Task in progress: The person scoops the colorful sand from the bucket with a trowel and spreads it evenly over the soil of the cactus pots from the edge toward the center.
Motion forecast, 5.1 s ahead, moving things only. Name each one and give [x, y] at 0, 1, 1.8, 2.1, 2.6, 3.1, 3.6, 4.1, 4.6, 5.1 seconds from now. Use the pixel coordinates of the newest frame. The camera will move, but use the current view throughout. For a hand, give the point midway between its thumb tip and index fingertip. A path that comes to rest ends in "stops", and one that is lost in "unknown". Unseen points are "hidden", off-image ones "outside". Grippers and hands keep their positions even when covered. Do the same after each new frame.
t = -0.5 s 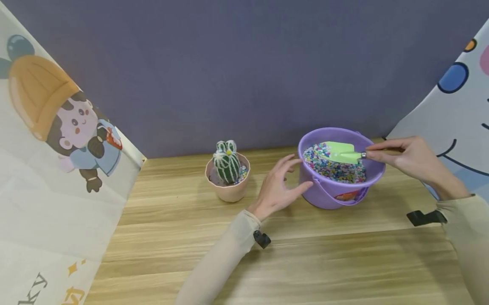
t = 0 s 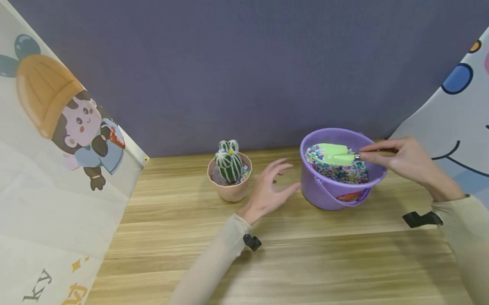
green trowel with wooden handle: [346, 156] [328, 157] [306, 160] [301, 161] [294, 161] [287, 161] [280, 159] [274, 161] [270, 165] [269, 166]
left hand: [299, 176] [281, 179] [253, 182] [237, 182] [223, 180] [217, 175] [220, 175] [221, 177] stops
right hand: [366, 154] [347, 155] [324, 160] [318, 159] [309, 160] [301, 159] [293, 157] [285, 158] [279, 161] [277, 164]

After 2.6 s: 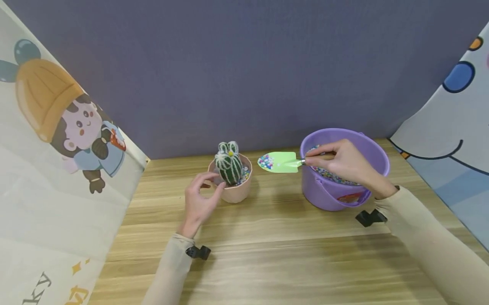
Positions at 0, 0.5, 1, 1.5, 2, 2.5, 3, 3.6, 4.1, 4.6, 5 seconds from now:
green trowel with wooden handle: [293, 162] [286, 161] [280, 160] [274, 162] [270, 165] stops
right hand: [308, 160] [301, 160] [293, 157] [285, 159] [279, 162] [277, 164] stops

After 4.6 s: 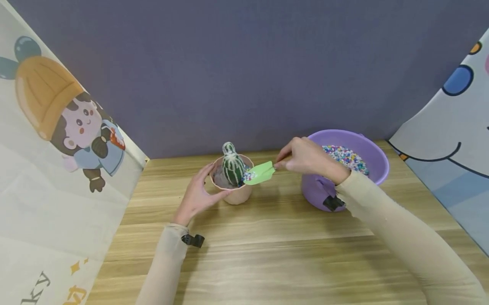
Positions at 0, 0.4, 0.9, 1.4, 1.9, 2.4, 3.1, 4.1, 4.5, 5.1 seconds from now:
green trowel with wooden handle: [270, 169] [270, 170] [270, 169] [271, 166] [271, 169] [274, 168] [276, 170] [290, 164] [303, 158] [332, 152]
left hand: [223, 178] [223, 178] [224, 177] [222, 179] [223, 180] [224, 179] [226, 179] [239, 186] [263, 190] [289, 181]
right hand: [278, 167] [278, 167] [278, 166] [278, 165] [279, 166] [281, 165] [285, 167] [302, 162] [318, 157] [349, 149]

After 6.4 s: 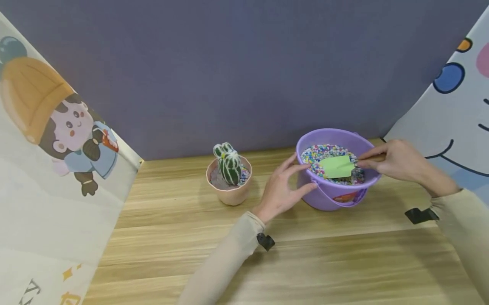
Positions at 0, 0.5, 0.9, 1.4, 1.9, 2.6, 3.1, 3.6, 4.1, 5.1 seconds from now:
green trowel with wooden handle: [348, 165] [344, 166] [349, 160] [352, 160] [354, 160] [353, 159] [347, 158] [340, 158] [327, 161] [301, 164]
left hand: [317, 176] [317, 176] [316, 176] [316, 175] [316, 175] [314, 174] [302, 178] [289, 181] [272, 183] [234, 183]
right hand: [365, 164] [361, 166] [366, 159] [371, 158] [373, 159] [374, 158] [367, 158] [360, 158] [346, 160] [317, 164]

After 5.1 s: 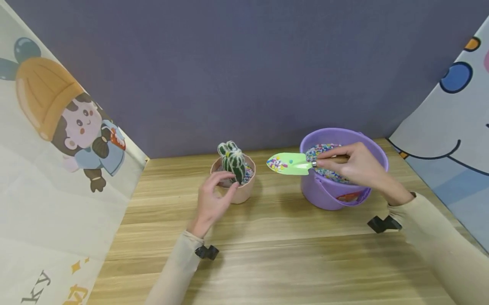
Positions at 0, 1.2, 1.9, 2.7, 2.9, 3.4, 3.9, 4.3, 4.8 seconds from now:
green trowel with wooden handle: [304, 164] [283, 169] [279, 169] stops
left hand: [238, 182] [224, 178] [225, 180] [225, 181] [225, 182] [230, 185] [228, 186] [231, 192] [228, 184]
right hand: [321, 163] [297, 167] [290, 166] [281, 167] stops

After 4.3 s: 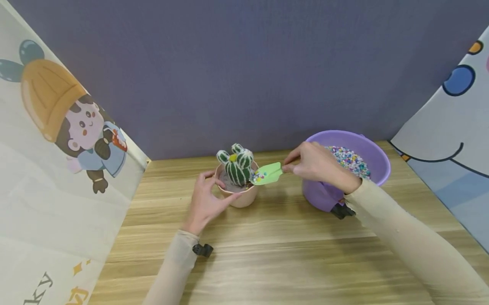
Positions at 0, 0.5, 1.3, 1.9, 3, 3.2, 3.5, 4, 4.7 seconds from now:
green trowel with wooden handle: [278, 171] [278, 172] [278, 172] [278, 173] [276, 176] [277, 175] [280, 174] [283, 173] [294, 166]
left hand: [233, 194] [230, 186] [230, 183] [229, 183] [233, 182] [236, 183] [234, 184] [233, 182] [217, 170]
right hand: [285, 169] [286, 169] [285, 169] [285, 170] [283, 173] [285, 172] [288, 171] [291, 170] [306, 163]

